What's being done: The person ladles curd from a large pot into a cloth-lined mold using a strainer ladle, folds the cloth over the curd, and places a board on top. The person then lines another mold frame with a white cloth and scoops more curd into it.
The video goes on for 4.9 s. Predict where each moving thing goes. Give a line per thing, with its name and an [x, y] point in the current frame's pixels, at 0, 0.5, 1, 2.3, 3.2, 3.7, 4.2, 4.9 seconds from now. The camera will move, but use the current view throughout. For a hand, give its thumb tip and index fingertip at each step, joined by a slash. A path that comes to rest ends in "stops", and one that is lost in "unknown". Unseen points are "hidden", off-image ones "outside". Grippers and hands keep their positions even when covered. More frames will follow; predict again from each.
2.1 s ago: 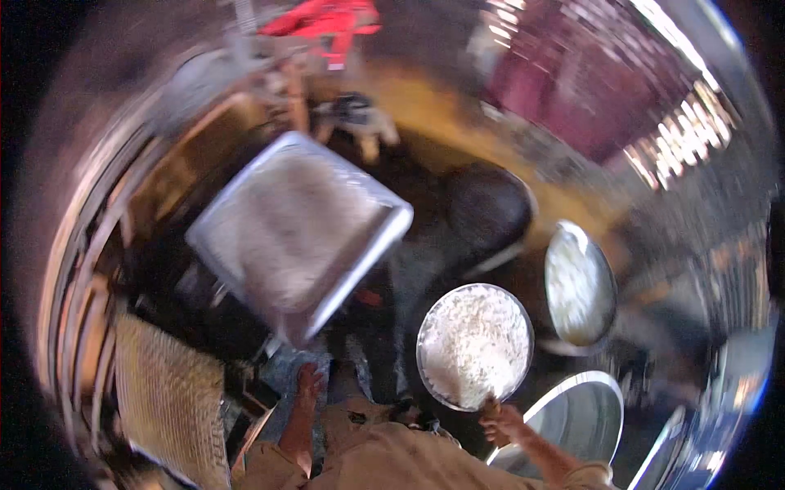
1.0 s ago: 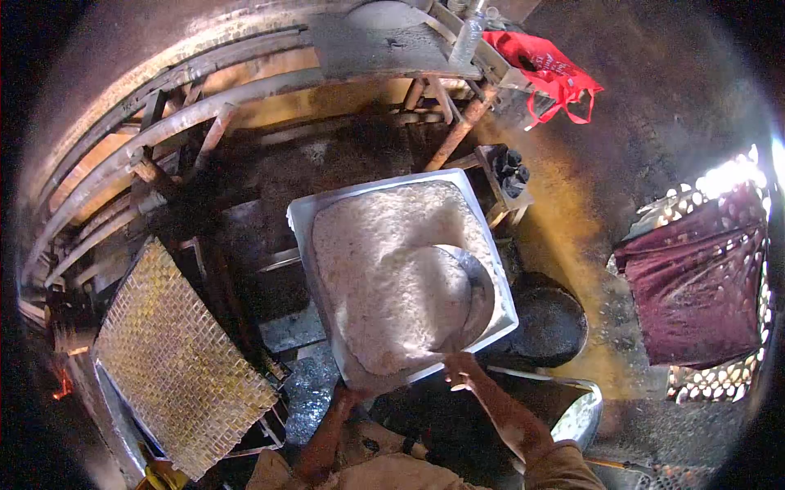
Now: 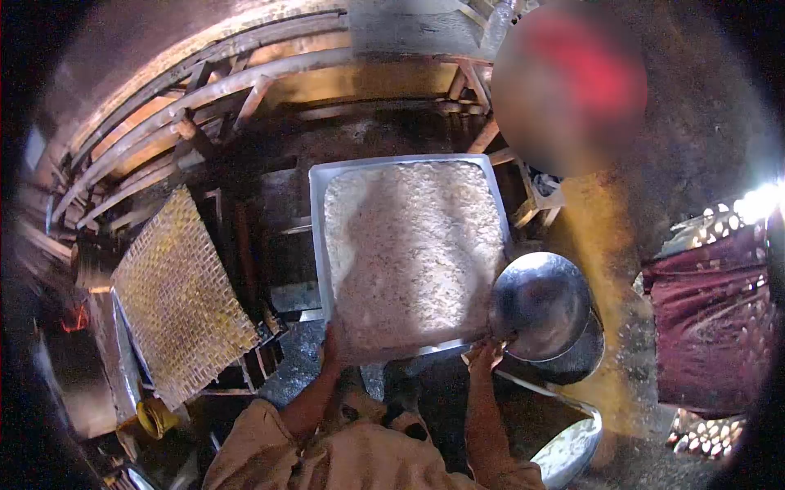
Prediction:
round metal strainer ladle: [540, 306] [528, 306] [546, 329] outside outside outside outside [420, 348]
left hand: [326, 327]/[335, 323] [321, 339]/[320, 351] [342, 341]/[341, 339] outside outside outside [347, 420]/[344, 417] [325, 360]/[329, 359]
right hand: [489, 336]/[490, 338] [479, 344]/[479, 345] [489, 366]/[501, 368] outside outside outside outside [378, 408]/[379, 406]

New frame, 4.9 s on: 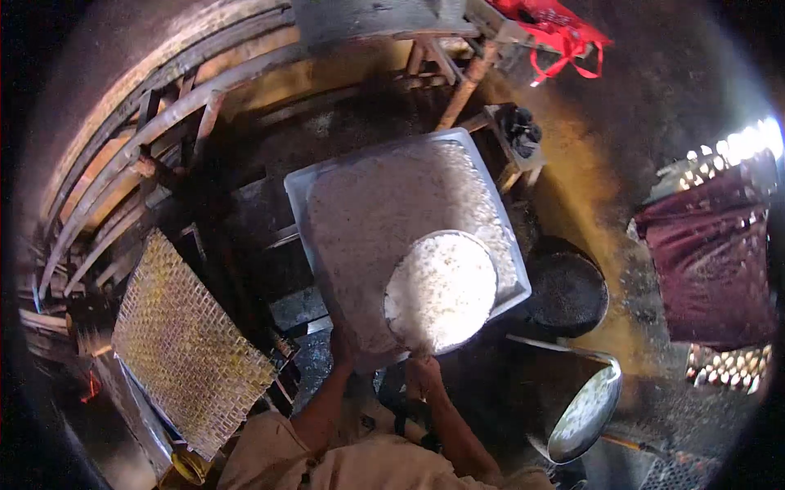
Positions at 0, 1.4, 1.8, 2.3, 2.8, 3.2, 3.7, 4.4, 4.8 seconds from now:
round metal strainer ladle: [440, 292] [581, 333] outside outside [426, 488] outside outside [437, 319] [388, 253]
left hand: [344, 326]/[346, 326] [417, 369]/[391, 344] [510, 481]/[507, 473] [517, 486]/[507, 473] [517, 487]/[515, 473] [513, 480]/[501, 472] [416, 432]/[413, 426] [317, 305]/[323, 304] [323, 309]/[327, 303]
right hand: [409, 361]/[409, 360] [537, 402]/[539, 400] outside outside outside outside outside [396, 386]/[398, 381] [360, 323]/[362, 324]

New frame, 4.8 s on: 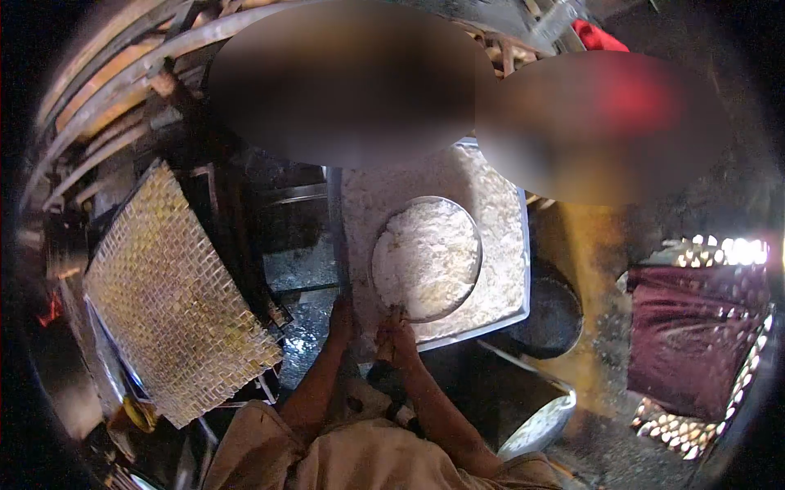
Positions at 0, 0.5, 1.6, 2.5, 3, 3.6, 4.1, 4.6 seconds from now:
round metal strainer ladle: [426, 260] [445, 271] [478, 470] hidden hidden hidden hidden hidden
white lining cloth: [429, 245] [429, 245] [429, 245] [429, 245] [429, 245] [418, 241] [432, 221] [408, 241]
left hand: [345, 300]/[347, 293] [349, 295]/[345, 292] [354, 317]/[360, 309] [349, 317]/[358, 319] [340, 327]/[337, 316] [319, 144]/[314, 150] [305, 117]/[296, 115] [332, 344]/[332, 339]
right hand: [385, 323]/[385, 323] [421, 333]/[420, 337] [489, 489]/[501, 482] [474, 479]/[478, 478] [554, 272]/[554, 265] [509, 157]/[506, 152] [541, 129]/[540, 124] [519, 278]/[515, 276]

